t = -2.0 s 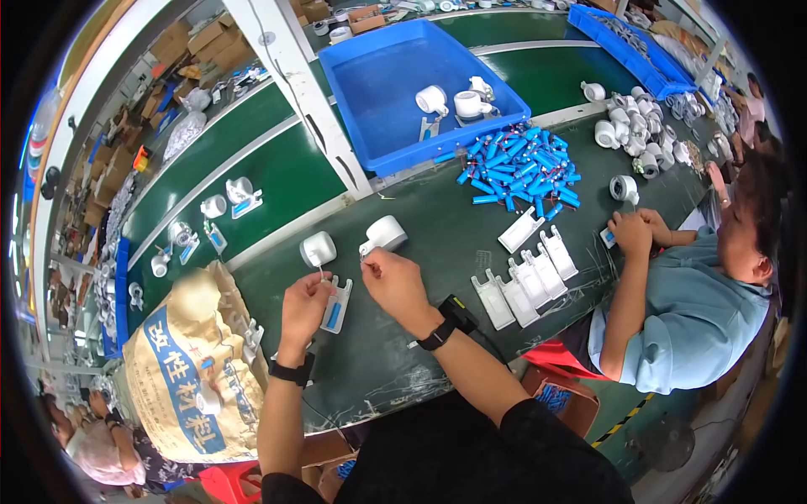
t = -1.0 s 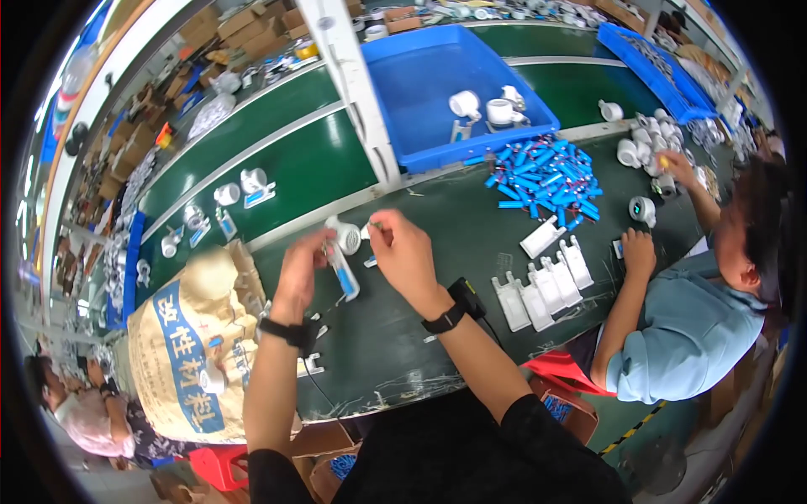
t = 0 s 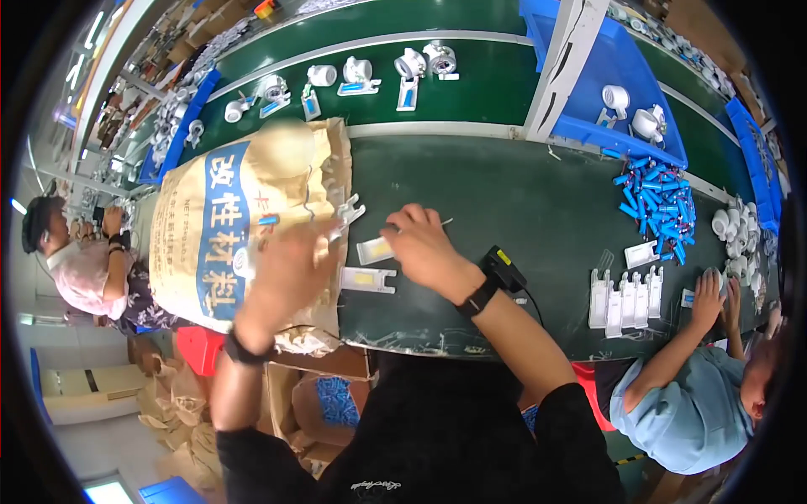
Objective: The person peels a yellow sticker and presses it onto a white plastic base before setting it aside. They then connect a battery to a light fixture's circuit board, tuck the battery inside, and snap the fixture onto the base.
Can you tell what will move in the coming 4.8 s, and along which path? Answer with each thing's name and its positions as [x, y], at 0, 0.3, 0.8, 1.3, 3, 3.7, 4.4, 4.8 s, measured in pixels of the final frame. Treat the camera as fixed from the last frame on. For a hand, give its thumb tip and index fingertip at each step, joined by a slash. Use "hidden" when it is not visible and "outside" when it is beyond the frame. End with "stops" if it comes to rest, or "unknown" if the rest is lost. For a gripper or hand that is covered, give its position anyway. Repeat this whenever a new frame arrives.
white plastic base: [377, 249] [452, 241] [480, 238] [475, 294] [582, 282] [597, 288] stops
white plastic base: [367, 280] [381, 273] [440, 247] [433, 245] [433, 245] [477, 277] [484, 311] [484, 311]
yellow sticker backing: [378, 249] [378, 249] [378, 249] [469, 302] [578, 354] hidden hidden hidden
yellow sticker backing: [363, 278] [363, 278] [363, 278] [363, 278] hidden [472, 280] [479, 312] [479, 316]
left hand: [336, 252]/[336, 222] [384, 288]/[374, 266] [428, 260]/[417, 246] [468, 296]/[479, 268] [586, 292]/[579, 258] [473, 287]/[463, 263] [475, 300]/[486, 279] [477, 302]/[489, 281]
right hand: [406, 250]/[391, 238] [483, 234]/[456, 223] [473, 274]/[478, 258] [488, 342]/[489, 330] [587, 356]/[595, 354] [492, 277]/[482, 283] [491, 340]/[490, 328] [487, 339]/[488, 330]

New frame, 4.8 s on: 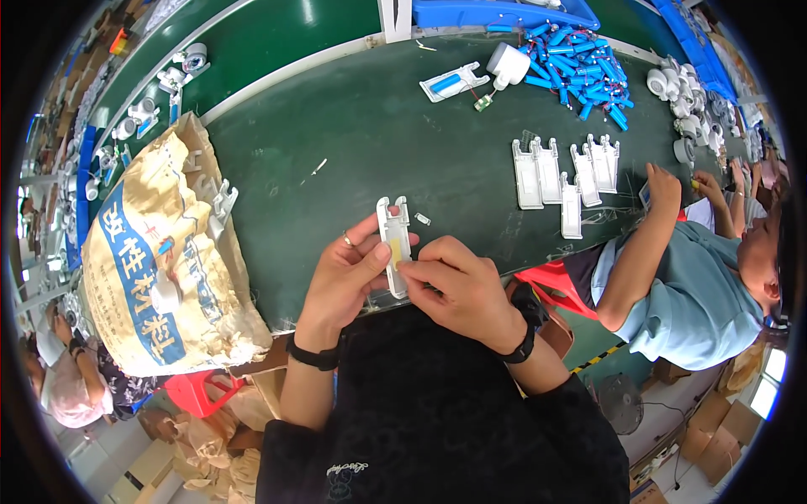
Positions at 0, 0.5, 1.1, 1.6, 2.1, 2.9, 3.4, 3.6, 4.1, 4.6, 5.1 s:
white plastic base: [396, 247] [402, 249] [471, 196] [509, 176] [526, 176] stops
yellow sticker backing: [396, 253] [404, 253] [551, 223] [586, 279] hidden hidden hidden hidden hidden hidden hidden
left hand: [382, 240]/[393, 210] [395, 243]/[400, 209] [464, 188]/[460, 170] [514, 190]/[490, 158] [546, 168]/[545, 142] [388, 199]/[388, 177] [306, 232]/[293, 208] [224, 242]/[205, 225] [205, 258]/[199, 217] [194, 265]/[182, 252] [227, 248]/[184, 199]
right hand: [411, 278]/[404, 269] [417, 281]/[411, 274] [549, 233]/[552, 231] [575, 264]/[560, 279] [600, 210]/[609, 201] [634, 181]/[646, 189] [578, 202]/[552, 218] [369, 207]/[359, 232] [347, 125]/[349, 156] [335, 150]/[347, 171] [332, 159]/[343, 175]

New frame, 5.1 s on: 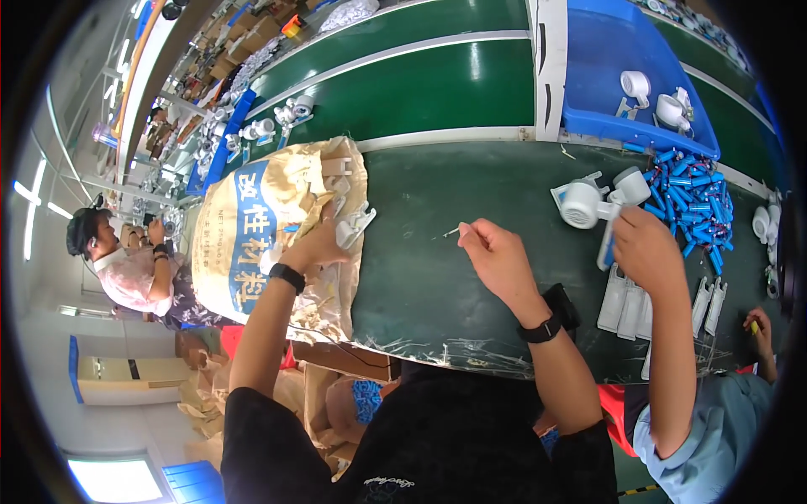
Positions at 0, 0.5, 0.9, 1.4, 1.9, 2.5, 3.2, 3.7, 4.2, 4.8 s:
white plastic base: hidden [414, 226] [422, 232] [422, 232] [422, 232] [422, 232] [422, 232] [422, 232] [422, 232] [476, 308]
bunch of white plastic bases: [352, 227] [405, 208] [419, 224] stops
white fixture head with dangling battery: [278, 263] [278, 263] [273, 264] [253, 254] [368, 191] [493, 213] [506, 213] [502, 227] stops
left hand: [348, 258]/[326, 200] [432, 253]/[406, 203] [288, 265]/[266, 244] [239, 226]/[263, 227] [375, 126]/[389, 184] [504, 170]/[496, 215] [506, 198]/[493, 198] [522, 271]/[520, 264] [458, 279]/[448, 251] [460, 328]/[453, 296]
right hand: [464, 230]/[468, 245] [478, 224]/[483, 240] [505, 224]/[492, 223] [458, 240]/[444, 230] [458, 295]/[470, 234] [529, 284]/[508, 294] [563, 265]/[548, 273] [587, 292]/[569, 299] [509, 343]/[495, 334] [476, 311]/[475, 306]

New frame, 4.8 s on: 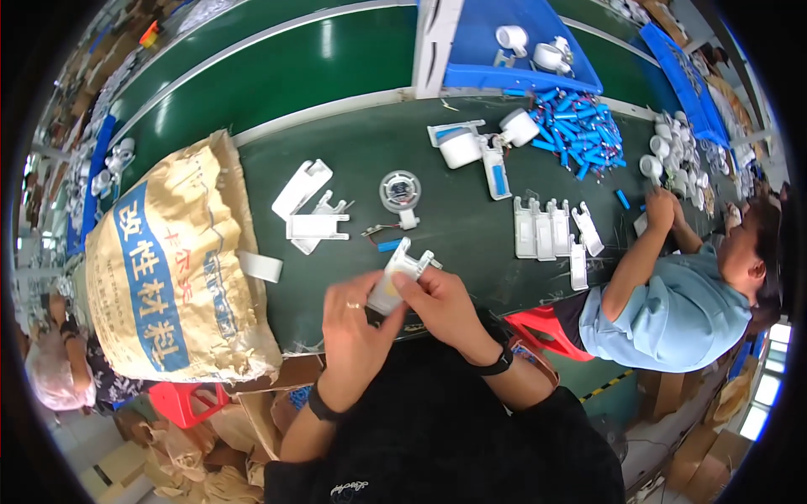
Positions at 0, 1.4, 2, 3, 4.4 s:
white plastic base: [398, 277] [421, 290] [439, 291] [606, 200] [606, 200]
yellow sticker backing: hidden [421, 293] [468, 278] [566, 332] hidden
left hand: [387, 302]/[371, 272] [412, 296]/[416, 254] [437, 293]/[441, 260] [514, 200]/[512, 176] [463, 133]/[469, 97]
right hand: [398, 280]/[393, 276] [430, 316]/[430, 307] [479, 288]/[481, 283] [570, 307]/[561, 326] [489, 154]/[499, 154]

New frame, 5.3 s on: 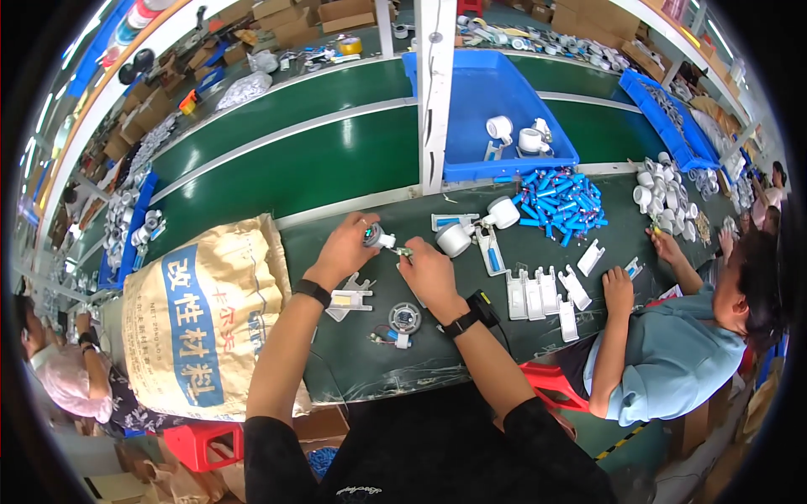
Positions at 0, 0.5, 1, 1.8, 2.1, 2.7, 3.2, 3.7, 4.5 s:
white fixture head wired to battery base: [375, 236] [375, 230] [366, 229] [368, 232] [371, 234] [369, 234] [365, 234] [364, 232] [304, 159]
white fixture head wired to battery base: [454, 239] [454, 239] [454, 239] [456, 240] [461, 240] [462, 241] [457, 242] [451, 240] [319, 163]
left hand: [374, 251]/[379, 218] [387, 257]/[374, 251] [390, 248]/[393, 246] [391, 253]/[393, 247] [392, 255]/[395, 251] [394, 258]/[400, 254] [394, 259]/[398, 255] [401, 242]/[400, 250] [333, 183]/[329, 180]
right hand: [405, 258]/[413, 251] [403, 259]/[411, 251] [489, 229]/[494, 220] [491, 237]/[497, 225] [493, 238]/[502, 230] [493, 242]/[503, 238] [492, 245]/[501, 241] [473, 257]/[481, 247] [397, 203]/[399, 196]

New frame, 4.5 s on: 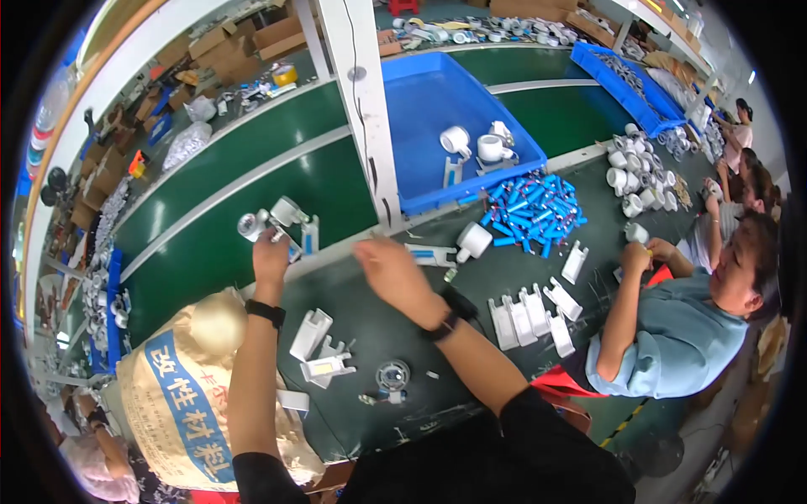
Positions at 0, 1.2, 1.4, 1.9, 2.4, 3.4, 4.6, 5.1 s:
white fixture head wired to battery base: [252, 226] [225, 259] stops
white fixture head wired to battery base: [474, 239] [395, 277] [385, 269] [353, 271] [346, 277] [364, 276] [371, 279] [376, 279]
left hand: [291, 237]/[287, 233] [410, 288]/[376, 284] [400, 276]/[388, 283] [365, 270]/[368, 269] [358, 271]/[360, 272] [491, 237]/[488, 223] [501, 252]/[496, 244] [502, 252]/[495, 244]
right hand: [360, 254]/[361, 244] [415, 316]/[421, 303] [403, 310]/[408, 297] [398, 291]/[394, 288] [387, 294]/[390, 283] [366, 312]/[361, 297] [373, 315]/[378, 321] [374, 315]/[376, 318]

